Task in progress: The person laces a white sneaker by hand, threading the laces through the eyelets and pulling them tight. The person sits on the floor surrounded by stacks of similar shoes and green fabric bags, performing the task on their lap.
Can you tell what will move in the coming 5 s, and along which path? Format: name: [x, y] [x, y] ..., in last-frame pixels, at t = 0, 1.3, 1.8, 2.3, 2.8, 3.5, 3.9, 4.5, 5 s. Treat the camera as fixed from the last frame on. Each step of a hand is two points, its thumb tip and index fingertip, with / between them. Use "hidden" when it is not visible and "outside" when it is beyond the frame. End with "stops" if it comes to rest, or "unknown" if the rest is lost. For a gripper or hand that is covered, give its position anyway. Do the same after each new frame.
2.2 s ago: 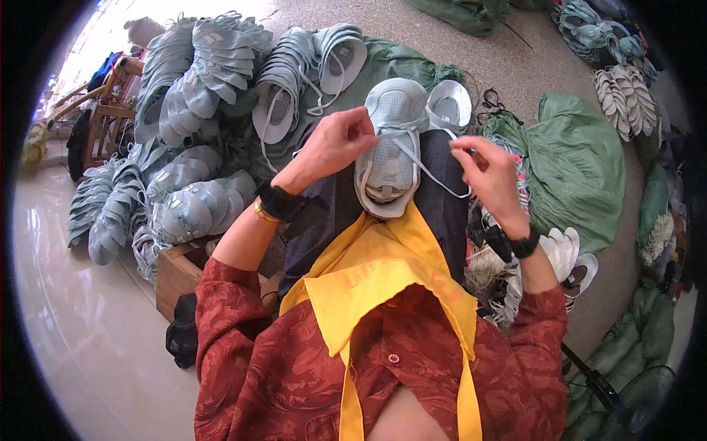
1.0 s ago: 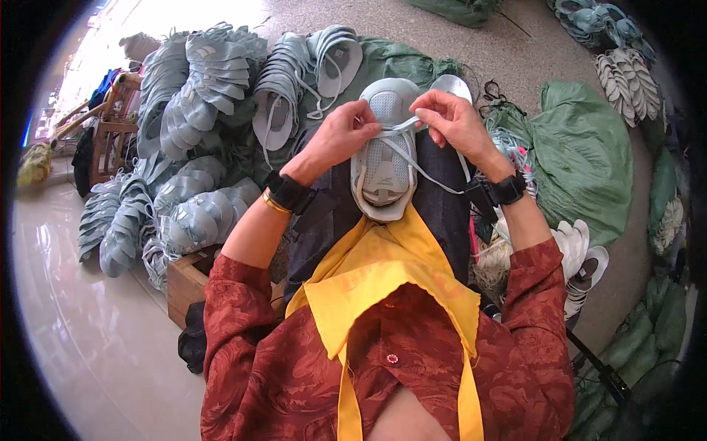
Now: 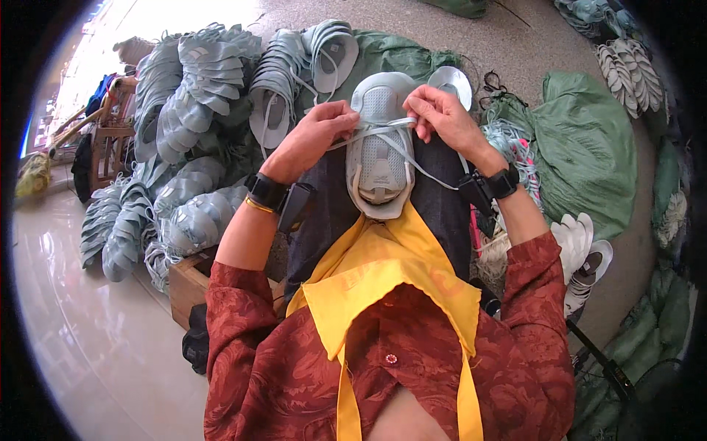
left hand: [361, 114]/[355, 126] [362, 132]/[356, 129] [351, 141]/[341, 137] [317, 163]/[307, 156] [290, 161]/[281, 158] [195, 185]/[190, 185] [152, 206]/[149, 210] [146, 202]/[144, 202] [196, 169]/[196, 171]
right hand: [410, 99]/[405, 108] [473, 190]/[478, 192] [447, 180]/[450, 184] [461, 174]/[463, 178] [531, 178]/[533, 174] [571, 191]/[569, 186] [580, 202]/[577, 197] [570, 197]/[568, 198] [565, 167]/[558, 161]

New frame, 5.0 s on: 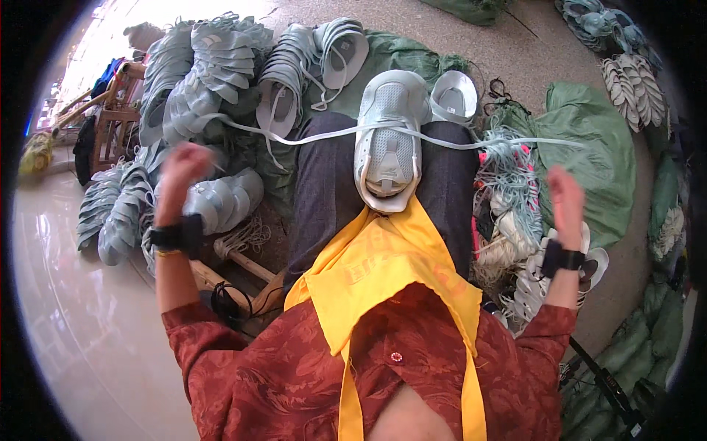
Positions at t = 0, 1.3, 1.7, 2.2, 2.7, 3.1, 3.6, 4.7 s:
left hand: [201, 153]/[202, 156] [352, 142]/[342, 143] [355, 128]/[343, 131] [362, 125]/[350, 125] [364, 125]/[352, 123] [366, 126]/[350, 124] [368, 129]/[361, 125] [369, 139]/[366, 130]
right hand: [564, 173]/[558, 167] [421, 125]/[421, 123] [418, 129]/[419, 127] [418, 129]/[419, 127] [420, 128]/[417, 125] [419, 129]/[425, 123] [420, 139]/[421, 129] [390, 140]/[393, 133]

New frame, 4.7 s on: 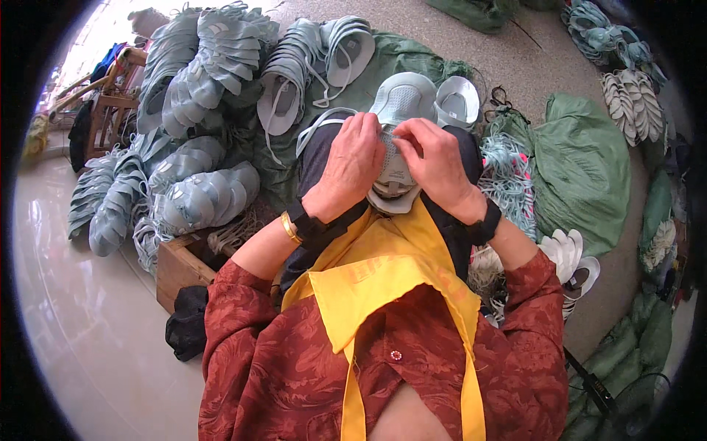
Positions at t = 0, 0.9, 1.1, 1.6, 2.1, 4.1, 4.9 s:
pale blue flat shoelace: [387, 130] [433, 139] [417, 146] [400, 134] [400, 135] [401, 134] [401, 140]
left hand: [377, 139]/[375, 129] [425, 146]/[425, 141] [395, 116]/[396, 126] [193, 126]/[197, 140] [288, 125]/[284, 118] [384, 146]/[373, 145] [321, 163]/[309, 162]
right hand: [399, 142]/[402, 134] [454, 134]/[453, 140] [469, 145]/[461, 155] [568, 209]/[567, 215] [507, 173]/[507, 168] [423, 137]/[418, 132] [433, 159]/[436, 150]

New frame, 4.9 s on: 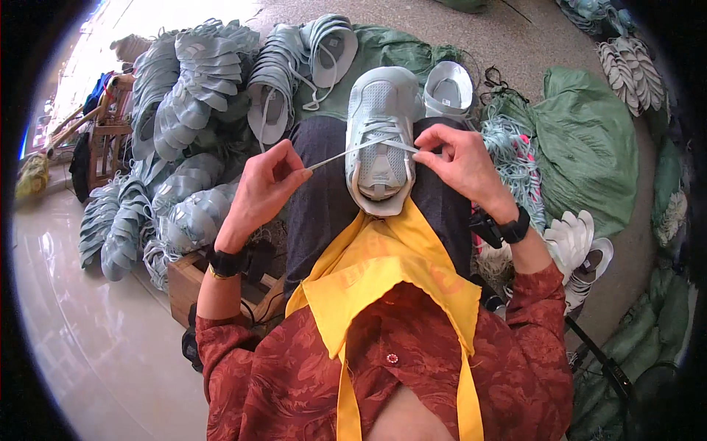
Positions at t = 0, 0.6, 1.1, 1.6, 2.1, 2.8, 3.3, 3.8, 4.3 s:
left hand: [305, 173]/[293, 174] [288, 164]/[279, 161] [210, 190]/[205, 189] [160, 205]/[156, 208] [158, 186]/[155, 187] [313, 182]/[306, 184] [339, 142]/[336, 146] [338, 140]/[335, 144] [348, 136]/[342, 138]
right hand: [421, 155]/[424, 145] [450, 144]/[452, 140] [550, 175]/[548, 171] [563, 190]/[561, 185] [548, 195]/[548, 200] [440, 156]/[434, 151] [421, 133]/[414, 123] [413, 135]/[414, 128] [414, 137]/[417, 133]

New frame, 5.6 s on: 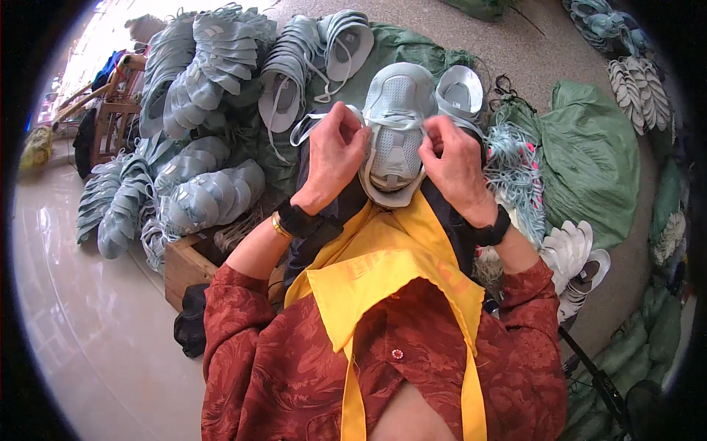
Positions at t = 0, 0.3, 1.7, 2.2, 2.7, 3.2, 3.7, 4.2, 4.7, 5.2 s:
pale blue flat shoelace: [395, 123] [396, 123] [395, 131] [419, 138] [395, 136] stops
left hand: [366, 128]/[355, 129] [368, 127]/[360, 126] [372, 133]/[372, 122] [403, 129]/[403, 136] [198, 132]/[197, 152] [339, 139]/[332, 129] [374, 151]/[364, 145] [375, 152]/[364, 146] [378, 150]/[365, 147] [347, 153]/[334, 149]
right hand: [426, 140]/[430, 134] [426, 147]/[422, 140] [418, 140]/[422, 141] [468, 113]/[462, 127] [557, 187]/[557, 192] [569, 185]/[566, 189] [493, 150]/[495, 143] [411, 129]/[415, 127] [412, 133]/[409, 136] [422, 144]/[419, 127]

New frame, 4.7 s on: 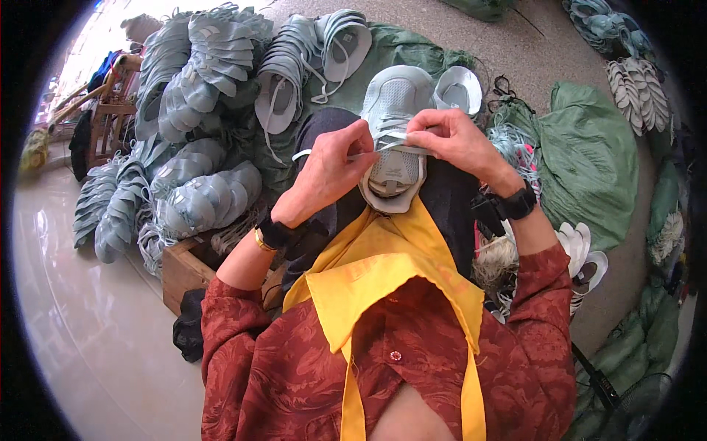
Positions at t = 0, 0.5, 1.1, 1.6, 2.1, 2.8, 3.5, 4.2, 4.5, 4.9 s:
pale blue flat shoelace: [392, 140] [393, 144] [394, 146] [395, 143] [402, 139] [442, 156] [433, 150] [401, 147] [397, 154] [365, 141]
left hand: [377, 156]/[363, 152] [346, 158]/[332, 155] [336, 163]/[328, 159] [340, 123]/[332, 124] [337, 69]/[338, 66] [413, 160]/[415, 143] [423, 152]/[421, 146] [325, 111]/[319, 113] [315, 109]/[307, 113] [299, 112]/[293, 107]
right hand: [411, 138]/[408, 140] [421, 149]/[418, 131] [433, 163]/[435, 164] [431, 167]/[433, 166] [472, 149]/[472, 144] [508, 172]/[507, 161] [447, 145]/[436, 139] [488, 191]/[484, 191] [486, 199]/[482, 198] [409, 162]/[412, 159]

